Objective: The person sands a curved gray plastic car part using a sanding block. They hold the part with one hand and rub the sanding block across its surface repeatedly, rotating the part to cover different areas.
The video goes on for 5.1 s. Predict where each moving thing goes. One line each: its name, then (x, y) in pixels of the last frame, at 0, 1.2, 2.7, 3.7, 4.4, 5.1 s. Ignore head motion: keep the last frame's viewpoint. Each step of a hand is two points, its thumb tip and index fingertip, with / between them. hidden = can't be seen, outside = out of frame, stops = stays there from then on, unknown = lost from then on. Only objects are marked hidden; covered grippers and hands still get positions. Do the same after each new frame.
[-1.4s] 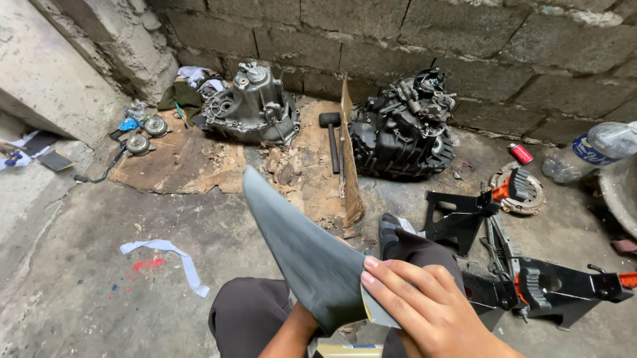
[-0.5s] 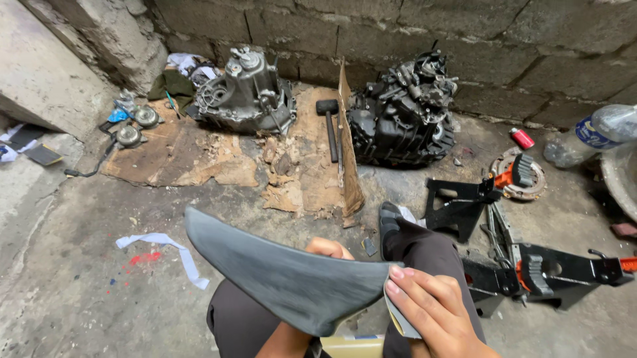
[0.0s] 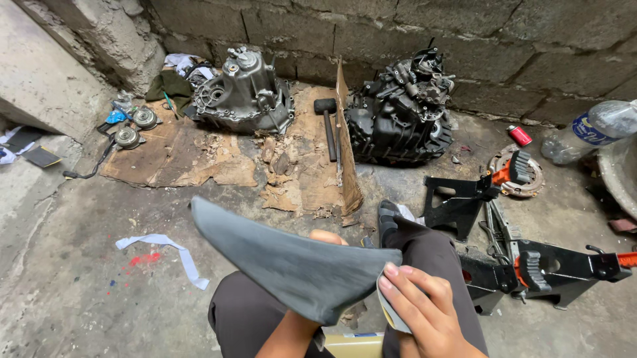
curved gray plastic car part: (297, 266) (337, 212) (323, 216) (330, 240) (321, 237) (321, 234)
folded gray sandpaper: (392, 308) (349, 242) (364, 225) (379, 252) (372, 253) (382, 256)
left hand: (344, 261)/(337, 242) (363, 250)/(362, 219) (300, 221)/(338, 203) (327, 229)/(351, 219) (308, 222)/(337, 212) (306, 226)/(338, 214)
right hand: (398, 312)/(386, 274) (368, 263)/(351, 222) (374, 245)/(361, 209) (386, 272)/(375, 235) (391, 271)/(366, 231) (404, 271)/(377, 235)

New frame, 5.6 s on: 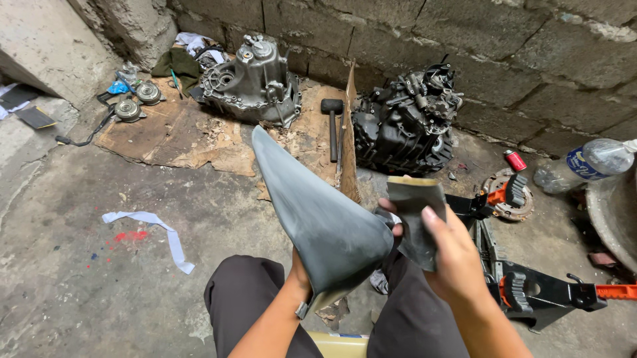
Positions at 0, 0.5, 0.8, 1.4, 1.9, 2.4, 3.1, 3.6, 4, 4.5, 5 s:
folded gray sandpaper: (417, 217) (375, 240) (388, 233) (401, 225) (450, 239) (566, 255) (395, 239) (436, 234) (451, 228) (442, 155) (430, 186)
right hand: (426, 209)/(402, 186) (375, 265)/(369, 211) (389, 258)/(375, 219) (393, 249)/(414, 215) (477, 229)/(450, 200) (529, 220)/(573, 183) (398, 263)/(395, 223) (471, 234)/(424, 212) (459, 221)/(434, 206) (473, 149)/(435, 124) (469, 177)/(419, 158)

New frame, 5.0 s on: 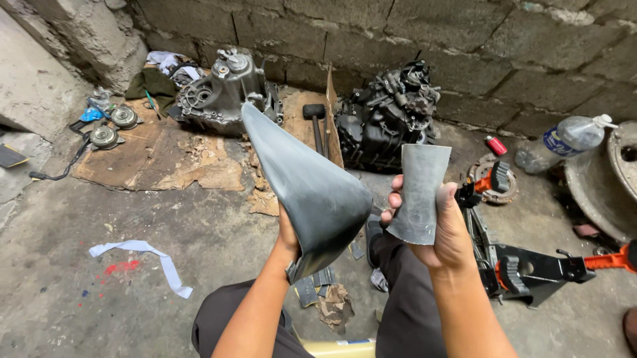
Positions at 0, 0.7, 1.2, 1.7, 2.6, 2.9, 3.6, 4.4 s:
curved gray plastic car part: hidden hidden hidden (358, 222) (368, 197) (348, 193) (345, 195) (395, 248)
folded gray sandpaper: (420, 194) (381, 196) (383, 199) (408, 214) (396, 221) (381, 217) (372, 209) (386, 154)
right hand: (457, 183)/(406, 166) (381, 213)/(374, 192) (379, 225)/(371, 195) (411, 239)/(396, 213) (386, 237)/(378, 209) (371, 235)/(363, 206) (375, 230)/(362, 201) (398, 188)/(380, 152)

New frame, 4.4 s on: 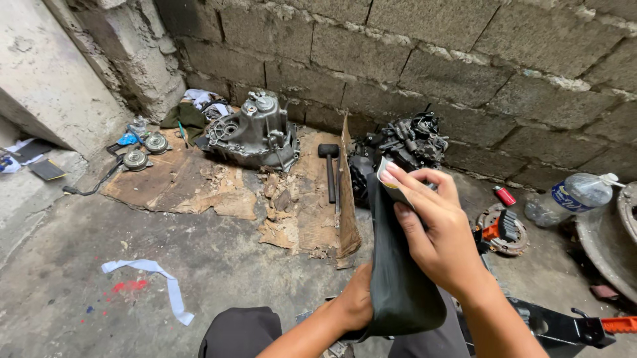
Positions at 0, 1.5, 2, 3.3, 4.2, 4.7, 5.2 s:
curved gray plastic car part: (398, 268) (322, 209) (305, 210) (334, 217) (337, 222) (348, 225) (342, 213)
folded gray sandpaper: (392, 182) (339, 265) (325, 249) (353, 249) (355, 257) (364, 259) (364, 237)
left hand: (396, 279)/(413, 265) (320, 217)/(309, 197) (297, 212)/(284, 197) (330, 222)/(320, 204) (330, 230)/(321, 214) (334, 228)/(330, 212) (348, 229)/(343, 214)
right hand: (401, 210)/(388, 180) (332, 285)/(320, 255) (315, 266)/(312, 237) (348, 271)/(339, 241) (350, 277)/(343, 250) (357, 278)/(351, 250) (362, 259)/(352, 234)

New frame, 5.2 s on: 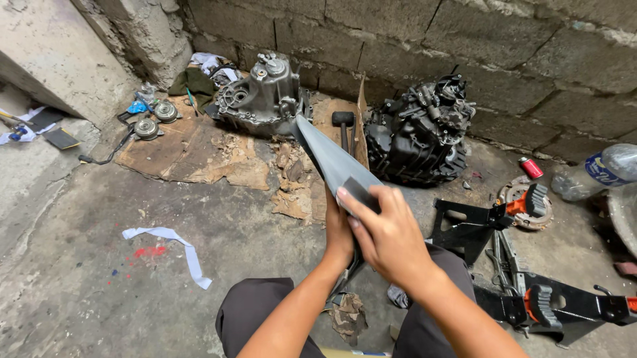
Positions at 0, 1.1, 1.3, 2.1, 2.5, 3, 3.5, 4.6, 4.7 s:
curved gray plastic car part: (340, 174) (354, 172) (351, 178) (360, 173) (369, 183) (339, 191) (344, 190) (345, 176) (346, 176)
folded gray sandpaper: (358, 198) (370, 200) (374, 212) (389, 168) (397, 166) (361, 237) (362, 230) (357, 204) (356, 202)
left hand: (345, 192)/(342, 175) (362, 192)/(342, 165) (355, 194)/(337, 168) (374, 203)/(362, 172) (382, 211)/(375, 179) (320, 190)/(322, 180) (335, 196)/(322, 178) (352, 189)/(325, 169) (350, 189)/(328, 168)
right hand: (355, 222)/(343, 193) (364, 224)/(356, 191) (367, 232)/(357, 200) (383, 197)/(377, 166) (389, 194)/(382, 163) (350, 256)/(346, 226) (353, 250)/(348, 220) (351, 228)/(341, 198) (351, 226)/(342, 196)

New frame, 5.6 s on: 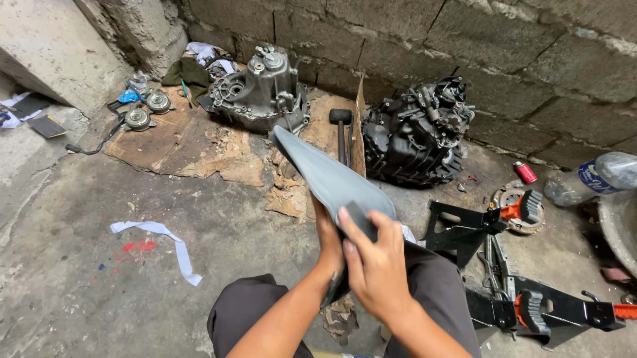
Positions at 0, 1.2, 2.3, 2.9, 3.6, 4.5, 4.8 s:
curved gray plastic car part: (340, 189) (327, 221) (325, 235) (330, 225) (319, 232) (328, 229) (325, 229)
folded gray sandpaper: (358, 223) (380, 207) (383, 211) (398, 196) (394, 268) (386, 251) (387, 238)
left hand: (327, 197)/(318, 181) (317, 192)/(348, 186) (337, 213)/(358, 205) (351, 217)/(371, 209) (323, 202)/(341, 191) (343, 213)/(361, 203) (347, 219)/(366, 210)
right hand: (351, 244)/(344, 215) (368, 232)/(366, 204) (373, 240)/(371, 210) (391, 225)/(385, 191) (389, 290)/(389, 261) (369, 264)/(374, 236) (371, 255)/(376, 225)

